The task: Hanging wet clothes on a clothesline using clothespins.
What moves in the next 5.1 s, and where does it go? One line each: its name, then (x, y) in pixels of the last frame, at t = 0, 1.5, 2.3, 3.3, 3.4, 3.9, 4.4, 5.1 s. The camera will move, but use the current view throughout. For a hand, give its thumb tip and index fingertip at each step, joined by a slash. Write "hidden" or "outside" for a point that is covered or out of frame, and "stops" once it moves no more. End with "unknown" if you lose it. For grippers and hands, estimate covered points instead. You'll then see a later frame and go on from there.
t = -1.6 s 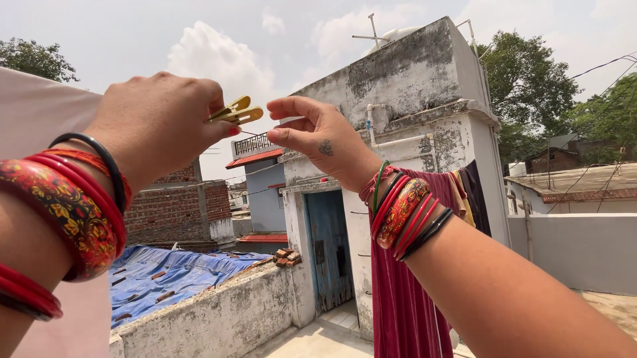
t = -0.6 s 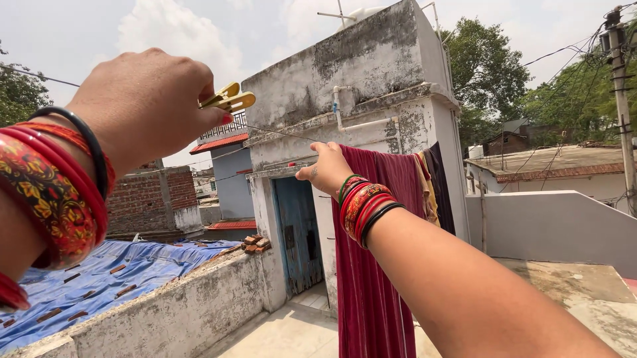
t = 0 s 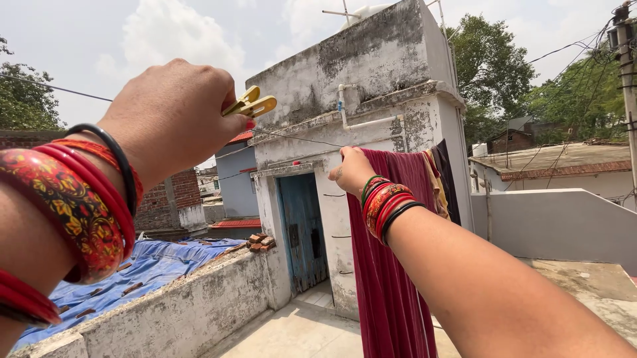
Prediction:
yellow clothespin: (249, 104) (141, 32) (123, 160) (110, 124) (110, 126) (110, 142) (115, 132) (119, 118)
maroon striped cloth: (388, 259) (188, 291) (223, 289) (255, 292) (258, 292) (267, 284) (266, 292) (202, 283)
left hand: (248, 123)/(217, 124) (128, 61)/(86, 37) (149, 209)/(144, 132) (106, 157)/(73, 157) (110, 151)/(61, 155) (109, 161)/(57, 163) (106, 141)/(72, 137) outside
right hand: (330, 176)/(342, 151) (138, 74)/(132, 59) (150, 146)/(140, 144) (122, 124)/(116, 96) (121, 123)/(113, 97) (117, 140)/(100, 119) (129, 145)/(112, 103) (116, 146)/(118, 91)

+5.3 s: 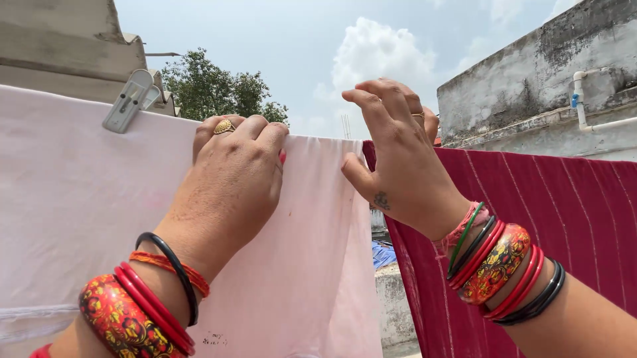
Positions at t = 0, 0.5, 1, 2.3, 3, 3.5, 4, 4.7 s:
yellow clothespin: (383, 133) (360, 149) stops
left hand: (270, 158)/(281, 141) (218, 169)/(220, 120) (53, 144)/(23, 96) outside outside outside outside outside
right hand: (346, 157)/(345, 92) (257, 178)/(240, 121) (241, 158)/(259, 150) outside outside outside outside outside

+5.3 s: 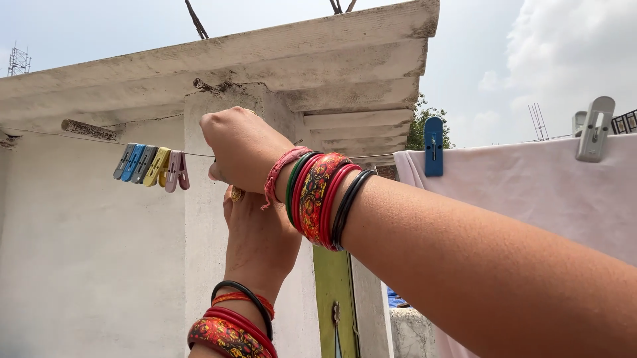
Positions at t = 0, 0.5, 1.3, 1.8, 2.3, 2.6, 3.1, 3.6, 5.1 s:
green clothespin: hidden (210, 155) (380, 167) (512, 165) (525, 159) (541, 172) (627, 170) outside outside
left hand: (299, 201)/(288, 182) (280, 200)/(271, 171) (270, 214)/(265, 181) (229, 198)/(227, 189) (294, 155)/(300, 149) (478, 98)/(466, 120) (479, 124)/(444, 169) (496, 128)/(448, 153) outside
right hand: (216, 176)/(224, 152) (202, 157)/(205, 140) (378, 161)/(371, 141) (513, 155)/(486, 137) (528, 139)/(487, 123) (549, 136)/(488, 137) (611, 152)/(553, 133) outside outside

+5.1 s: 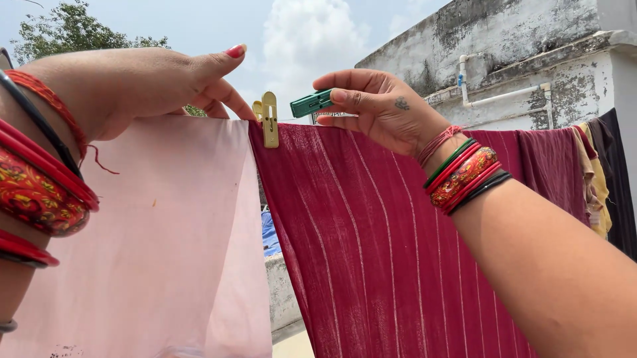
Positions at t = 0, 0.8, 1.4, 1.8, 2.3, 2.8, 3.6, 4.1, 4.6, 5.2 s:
maroon striped cloth: (403, 244) (403, 244) (391, 227) (381, 235) stops
green clothespin: (313, 103) (297, 91) (360, 96) (354, 105) (354, 103) (328, 98) (320, 113) hidden hidden hidden
left hand: (253, 58)/(256, 124) (296, 67)/(297, 83) (278, 119)/(280, 114) (281, 118)/(282, 115) (285, 112)/(290, 108) (281, 113)/(286, 110) (286, 119)/(286, 113) (276, 123)/(262, 108) (207, 91)/(176, 88) (34, 102)/(30, 89)
right hand: (338, 92)/(317, 85) (318, 75)/(302, 71) (369, 84)/(357, 80) (358, 95)/(348, 92) (356, 95)/(343, 90) (326, 89)/(312, 86) (312, 116)/(302, 94) (297, 135)/(289, 132) (305, 128)/(301, 137) (327, 131)/(324, 136)

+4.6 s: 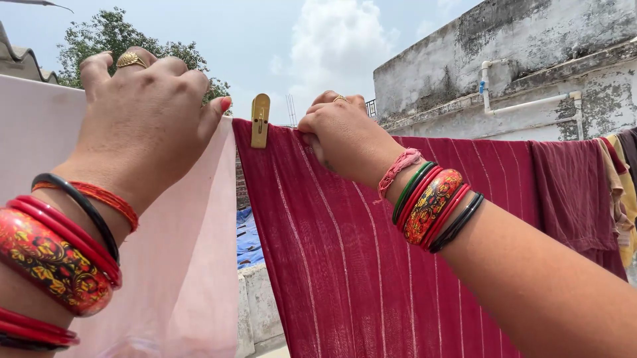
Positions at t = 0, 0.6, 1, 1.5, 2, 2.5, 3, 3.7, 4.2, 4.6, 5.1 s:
left hand: (221, 104)/(194, 101) (75, 114)/(71, 102) (109, 131)/(114, 111) outside outside outside outside outside unknown
right hand: (309, 137)/(306, 146) (332, 140)/(329, 144) (149, 110)/(134, 86) (114, 138)/(92, 99) (103, 138)/(101, 109) outside outside unknown

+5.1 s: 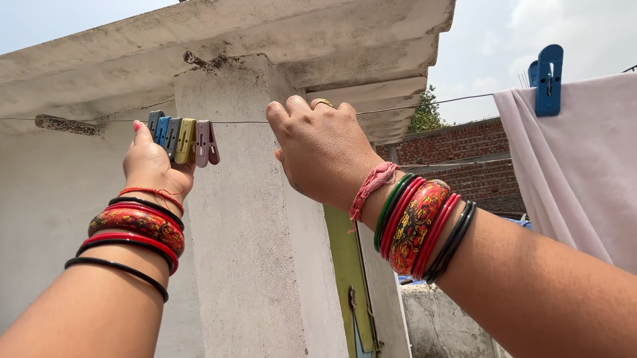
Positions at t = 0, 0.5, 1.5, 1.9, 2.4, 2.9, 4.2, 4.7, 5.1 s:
mauve clothespin: (206, 143) (235, 133) hidden hidden (339, 103) (359, 93) (550, 47) (532, 61) (525, 59)
bunch of blue, grey and yellow clothespins: (171, 137) (204, 134) (282, 114) (300, 121) (305, 122) (307, 125) hidden hidden hidden
left hand: (131, 124)/(154, 126) (176, 125)/(192, 124) (260, 80)/(275, 85) (293, 94)/(295, 99) (296, 95)/(299, 100) (295, 100)/(299, 104) unknown
right hand: (283, 154)/(284, 122) (290, 146)/(289, 115) (314, 129)/(296, 85) (337, 123)/(316, 98) (338, 120)/(333, 77) (355, 112)/(352, 79) (570, 43)/(558, 25) (517, 69)/(521, 44) (520, 84)/(538, 38)

